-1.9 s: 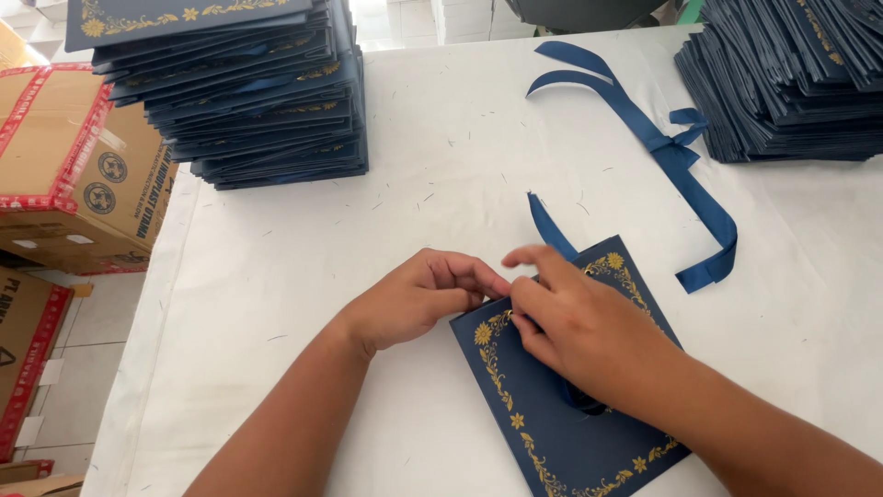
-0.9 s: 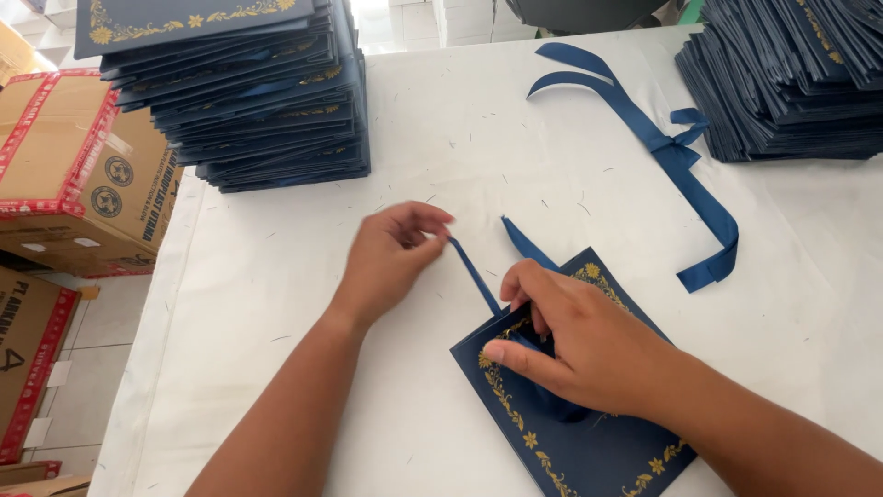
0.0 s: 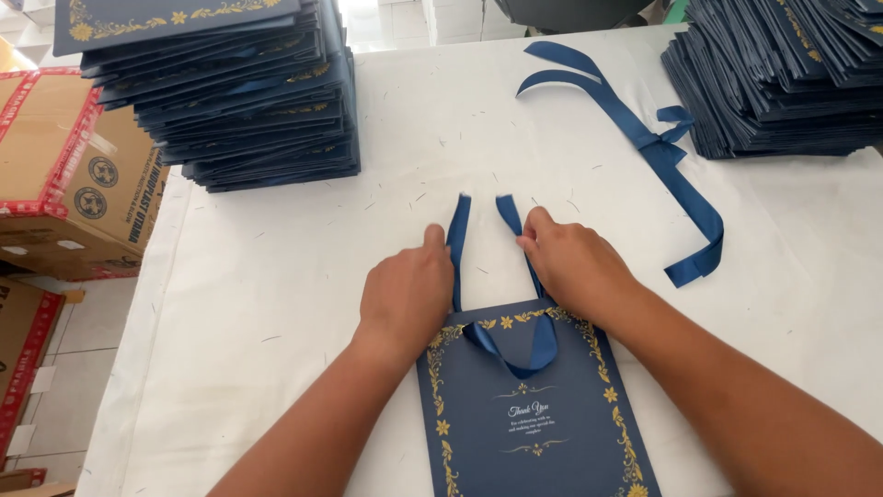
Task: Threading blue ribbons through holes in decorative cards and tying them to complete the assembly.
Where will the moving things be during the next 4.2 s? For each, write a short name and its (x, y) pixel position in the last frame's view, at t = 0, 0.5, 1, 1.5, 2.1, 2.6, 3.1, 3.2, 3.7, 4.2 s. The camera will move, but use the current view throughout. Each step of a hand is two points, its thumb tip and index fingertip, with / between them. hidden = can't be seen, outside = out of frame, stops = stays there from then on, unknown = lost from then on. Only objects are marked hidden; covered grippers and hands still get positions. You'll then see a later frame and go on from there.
navy paper gift bag with gold floral border: (530, 414) (522, 410) (509, 391) (511, 390) (507, 382) (519, 394) (517, 392) (517, 392) (505, 379) (507, 371)
blue satin ribbon: (521, 367) (513, 361) (493, 304) (483, 295) (490, 295) (491, 303) (494, 305) (490, 298) (473, 291) (481, 277)
left hand: (439, 262)/(430, 268) (445, 276)/(429, 284) (423, 249)/(403, 242) (485, 297)/(473, 284) (423, 253)/(412, 268) (439, 241)/(423, 249) (437, 215)/(424, 218) (436, 199)/(432, 203) (439, 174)/(447, 173) (469, 178)/(470, 168)
right hand: (529, 242)/(535, 250) (527, 269)/(543, 278) (549, 222)/(569, 212) (512, 315)/(519, 304) (525, 248)/(533, 254) (511, 244)/(523, 252) (495, 216)/(513, 216) (486, 212)/(497, 210) (481, 172)/(476, 172) (471, 171)/(473, 173)

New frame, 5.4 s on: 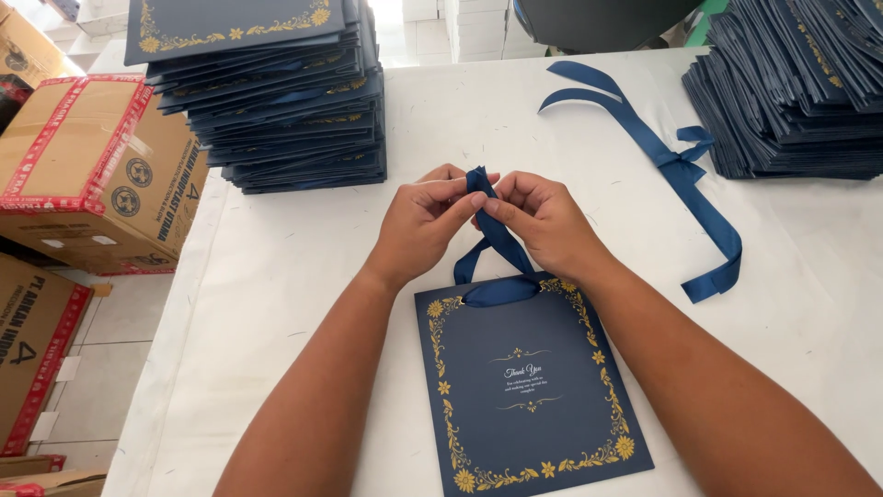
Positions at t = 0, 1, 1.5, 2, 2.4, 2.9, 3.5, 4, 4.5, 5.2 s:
navy paper gift bag with gold floral border: (524, 377) (524, 376) (524, 375) (523, 375) (525, 376) (518, 367) (511, 335) (520, 314) (532, 305) (535, 314)
blue satin ribbon: (501, 283) (502, 284) (502, 283) (501, 283) (502, 285) (494, 277) (481, 248) (471, 221) stops
left hand: (487, 195)/(493, 180) (476, 181)/(485, 185) (479, 184)/(485, 183) (480, 196)/(487, 177) (489, 201)/(491, 188) (460, 167)/(474, 163) (427, 155)/(440, 156) (450, 170)/(426, 141) (462, 206)/(459, 150) (456, 220)/(453, 165)
right hand: (474, 198)/(477, 211) (497, 183)/(489, 192) (492, 184)/(485, 194) (494, 189)/(488, 197) (489, 198)/(486, 207) (495, 197)/(495, 189) (492, 208)/(487, 208) (479, 206)/(481, 207) (477, 206)/(471, 198) (479, 207)/(481, 217)

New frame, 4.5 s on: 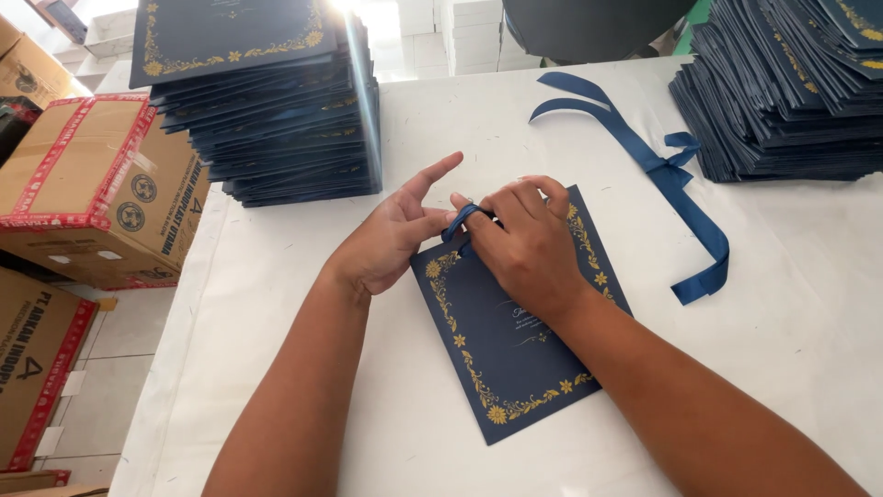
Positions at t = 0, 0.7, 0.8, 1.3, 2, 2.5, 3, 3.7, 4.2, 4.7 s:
navy paper gift bag with gold floral border: (524, 309) (528, 318) (526, 318) (518, 313) (520, 311) (529, 312) (533, 322) (534, 332) stops
blue satin ribbon: (466, 228) (466, 230) (463, 232) (464, 242) (471, 241) (480, 239) (480, 246) (479, 256) (485, 255) (486, 259)
left hand: (455, 215)/(452, 160) (449, 229)/(447, 176) (451, 230)/(443, 161) (456, 222)/(456, 153) (466, 217)/(461, 152) (472, 206)/(455, 144) (482, 209)/(483, 200) (465, 199)/(473, 200) (460, 189)/(465, 195) (494, 226)/(497, 193)
right hand: (469, 215)/(462, 207) (471, 215)/(473, 225) (472, 218)/(474, 225) (474, 225)/(470, 231) (479, 210)/(482, 223) (487, 199)/(494, 201) (491, 206)/(493, 202) (478, 207)/(477, 206) (481, 207)/(476, 218) (484, 195)/(484, 199)

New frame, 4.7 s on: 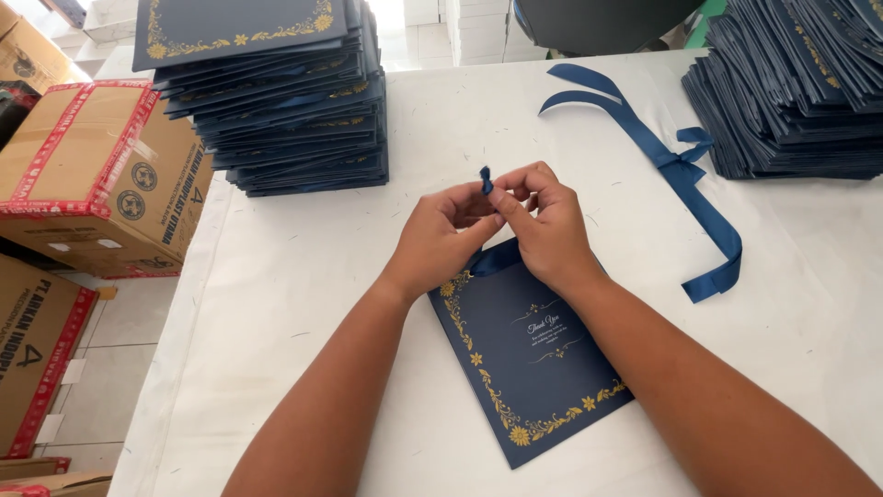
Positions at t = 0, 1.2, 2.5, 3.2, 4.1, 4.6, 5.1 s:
navy paper gift bag with gold floral border: (544, 329) (539, 327) (539, 327) (555, 329) (675, 464) (626, 420) (599, 297)
blue satin ribbon: (494, 254) (500, 249) (498, 251) (517, 205) (645, 467) (617, 424) (537, 286)
left hand: (503, 220)/(506, 186) (491, 203)/(506, 221) (491, 210)/(500, 217) (499, 249)/(487, 248) outside (564, 475)/(553, 467) (449, 282)/(434, 225)
right hand: (493, 188)/(493, 192) (501, 181)/(499, 179) (497, 206)/(503, 201) (557, 133)/(560, 130) outside/(821, 427) (679, 492)/(678, 398) (692, 382)/(681, 318)

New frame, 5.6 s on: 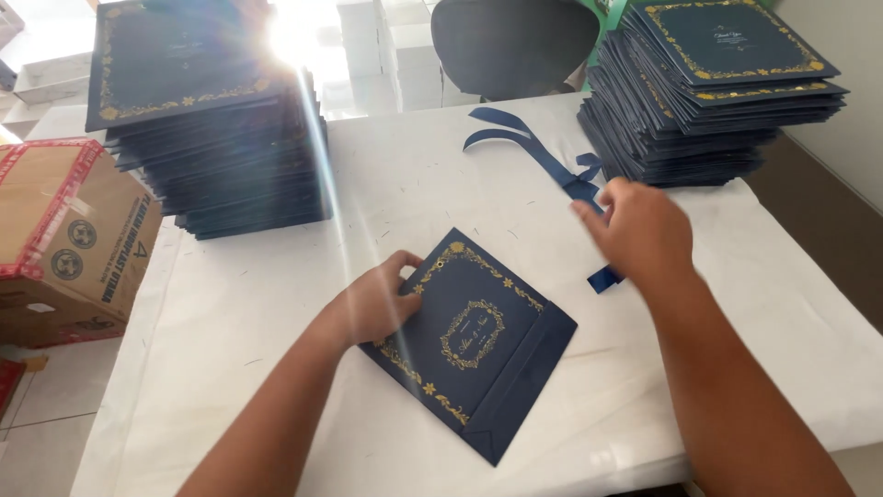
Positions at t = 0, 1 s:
navy paper gift bag with gold floral border: (469, 342) (480, 322)
blue satin ribbon: (585, 197) (491, 299)
left hand: (419, 303)/(424, 270) (476, 301)/(474, 256)
right hand: (574, 216)/(602, 212) (498, 291)/(501, 300)

